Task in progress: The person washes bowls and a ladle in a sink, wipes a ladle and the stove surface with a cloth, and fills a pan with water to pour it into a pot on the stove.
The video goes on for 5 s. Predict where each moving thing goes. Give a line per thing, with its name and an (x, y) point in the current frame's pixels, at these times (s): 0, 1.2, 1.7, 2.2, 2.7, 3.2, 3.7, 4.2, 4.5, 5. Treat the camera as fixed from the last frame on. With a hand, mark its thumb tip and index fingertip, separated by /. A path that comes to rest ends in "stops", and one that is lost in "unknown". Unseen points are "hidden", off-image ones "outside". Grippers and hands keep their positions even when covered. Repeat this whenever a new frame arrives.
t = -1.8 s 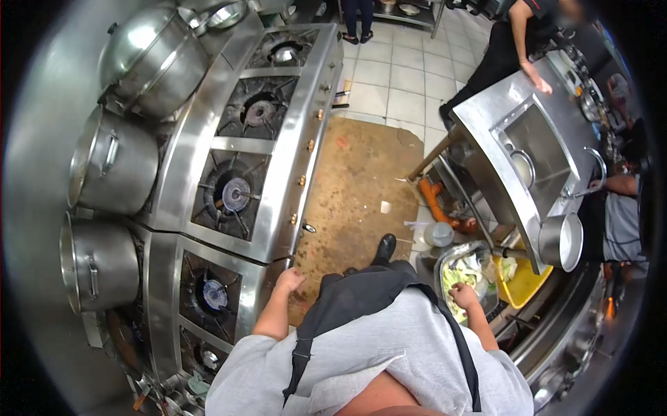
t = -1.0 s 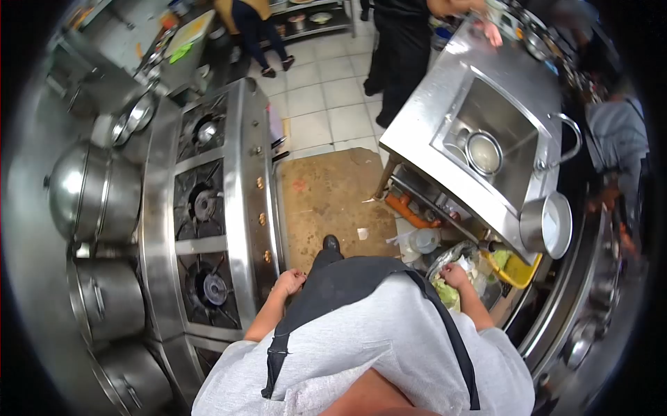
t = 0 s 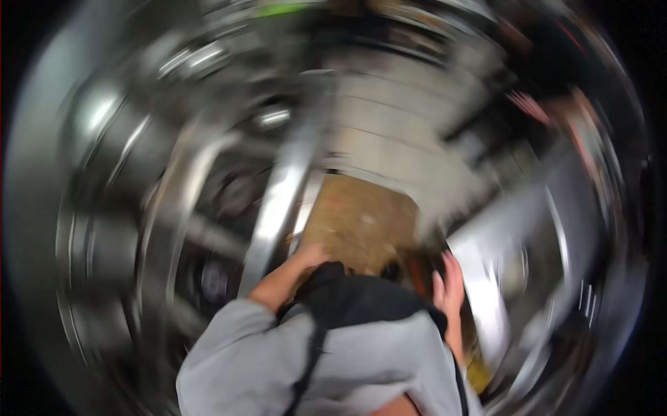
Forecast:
steel ladle with black handle: hidden hidden (505, 243) (505, 243) (505, 243) (505, 243) (500, 244) (539, 232) (541, 256) (538, 277)
left hand: (331, 255)/(328, 250) (297, 292)/(294, 291) unknown
right hand: (438, 272)/(445, 254) (422, 229)/(426, 209) (504, 224)/(516, 212) (553, 301)/(561, 308) (549, 308)/(551, 313) (541, 255)/(544, 254) (504, 240)/(502, 242) (536, 240)/(538, 232) (546, 262)/(552, 253) (556, 273)/(554, 272)

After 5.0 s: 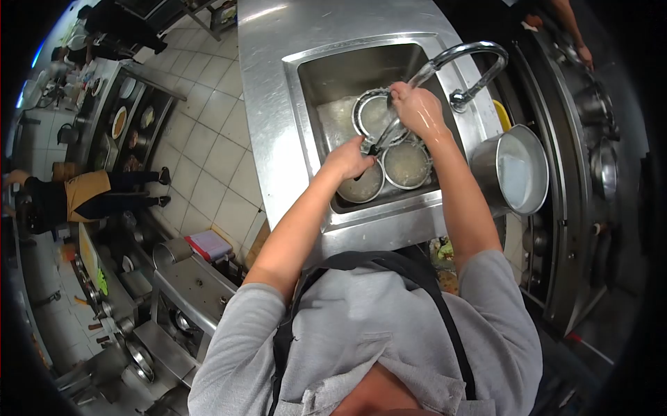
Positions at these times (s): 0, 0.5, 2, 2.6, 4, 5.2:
steel ladle with black handle: (382, 135) (380, 163) (398, 123) (376, 123) (193, 189) (153, 271)
left hand: (375, 156)/(361, 139) (388, 150)/(387, 160) (374, 87)/(378, 89) (349, 90)/(351, 97) (173, 212)/(178, 205) (142, 283)/(142, 285)
right hand: (395, 90)/(395, 89) (365, 111)/(373, 94) (399, 124)/(399, 128) (386, 110)/(385, 109) (367, 153)/(364, 135) (267, 195)/(266, 177)

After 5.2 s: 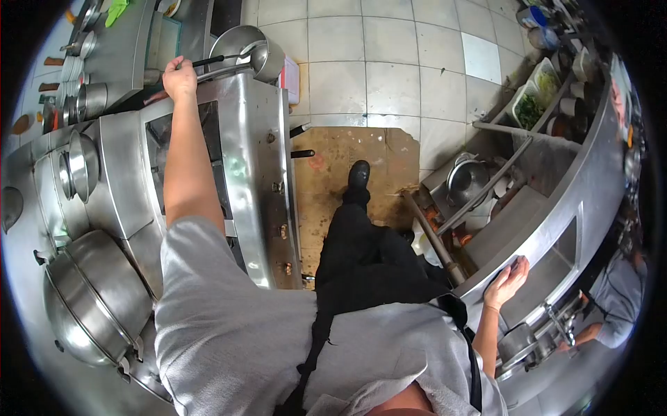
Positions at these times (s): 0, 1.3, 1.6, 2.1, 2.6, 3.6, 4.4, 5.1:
steel mixing bowl: (524, 242) (524, 242) (525, 242) (564, 272) (547, 281) (539, 292) (529, 294) (531, 288)
left hand: (185, 58)/(179, 58) (527, 227)/(525, 215) (529, 234)/(524, 229) (575, 273)/(578, 269) (560, 267)/(560, 267) (545, 281)/(544, 279) (540, 279)/(539, 268) (547, 293)/(546, 290)
right hand: (510, 264)/(522, 256) (505, 329)/(511, 327) (505, 328)/(510, 327) (509, 329)/(515, 327) (550, 315)/(549, 309) (555, 309)/(550, 305) (529, 321)/(531, 312) (551, 283)/(554, 275)

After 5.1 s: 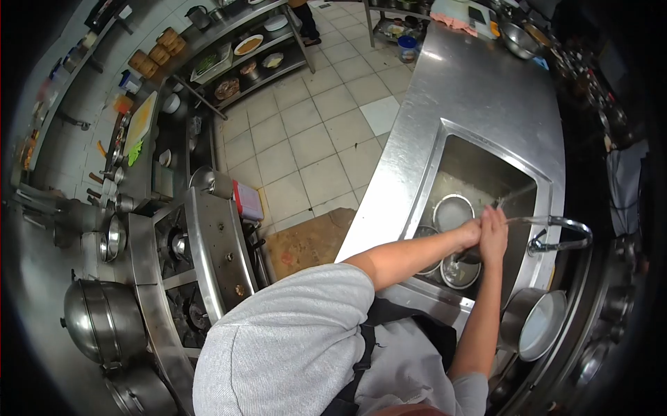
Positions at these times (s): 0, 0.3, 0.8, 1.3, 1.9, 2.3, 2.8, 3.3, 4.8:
steel mixing bowl: (479, 241) (479, 227) (461, 251) (463, 234) (462, 219) (454, 202) (459, 171) (405, 142) (403, 144)
left hand: (492, 225)/(495, 225) (496, 204)/(500, 212) (481, 234)/(479, 239) (472, 226)/(473, 227) (472, 204)/(475, 210) (468, 173)/(468, 178) (474, 150)/(470, 146) (418, 178)/(418, 171) (470, 247)/(466, 242)
right hand: (485, 211)/(490, 203) (494, 210)/(503, 201) (489, 232)/(490, 228) (482, 230)/(494, 229) (482, 227)/(488, 221) (482, 234)/(488, 236) (470, 242)/(474, 244) (471, 242)/(469, 247) (479, 224)/(474, 226)

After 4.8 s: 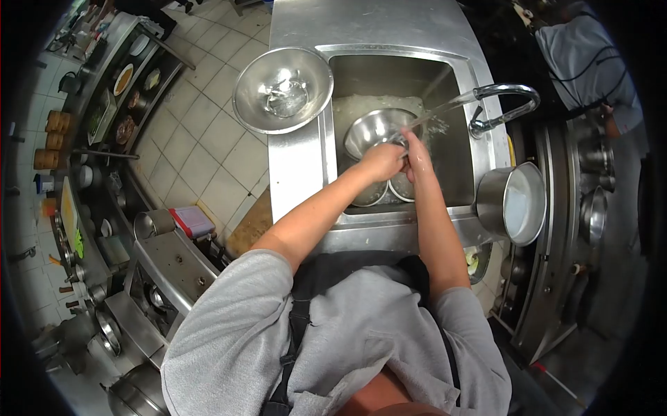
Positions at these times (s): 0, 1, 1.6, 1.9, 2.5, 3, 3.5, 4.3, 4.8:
steel mixing bowl: (381, 135) (401, 140) (400, 139) (402, 141) (443, 131) (426, 139) (427, 148) (394, 151) (394, 153)
left hand: (405, 157)/(399, 154) (398, 150)/(407, 143) (416, 149)/(423, 138) (422, 164)/(425, 157) (395, 168)/(389, 165) (419, 168)/(419, 168) (405, 157)/(413, 147) (404, 160)/(405, 152) (389, 136)/(393, 135)
right hand: (404, 130)/(402, 134) (434, 142)/(428, 137) (435, 143)/(428, 138) (436, 145)/(428, 141) (457, 138)/(470, 120) (455, 149)/(454, 143) (453, 156)/(452, 151) (426, 152)/(422, 152) (398, 128)/(410, 119)

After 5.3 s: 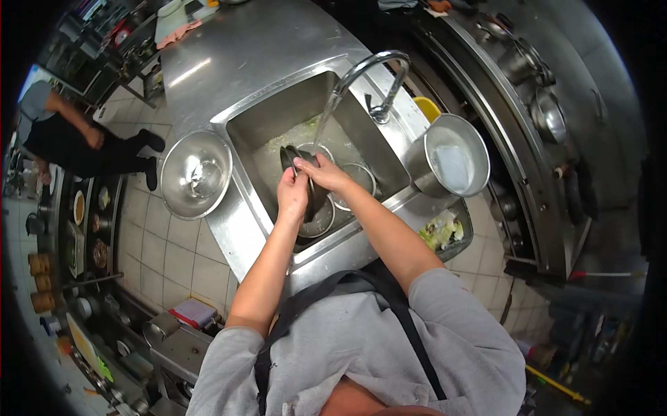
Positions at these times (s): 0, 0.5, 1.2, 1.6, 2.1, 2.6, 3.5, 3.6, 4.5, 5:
steel mixing bowl: (299, 180) (299, 162) (282, 186) (281, 208) (274, 213) (190, 183) (192, 175) stops
smaller steel bowl: hidden hidden (324, 145) (323, 161) (315, 158) (341, 164) (304, 155) (304, 159) (315, 163) (300, 156)
left hand: (304, 168)/(308, 165) (276, 153)/(285, 151) (259, 178)/(266, 174) (263, 206)/(271, 200) (247, 211)/(259, 204) (176, 213)/(172, 195) (244, 180)/(231, 164) (290, 179)/(285, 163) (313, 159)/(318, 153) (284, 144)/(297, 144)
right hand: (297, 159)/(316, 150) (328, 149)/(312, 164) (341, 152)/(344, 127) (345, 163)/(340, 165) (343, 163)/(338, 166) (359, 156)/(362, 138) (334, 153)/(332, 150) (334, 155)/(331, 153) (328, 128)/(324, 130) (305, 168)/(308, 176)

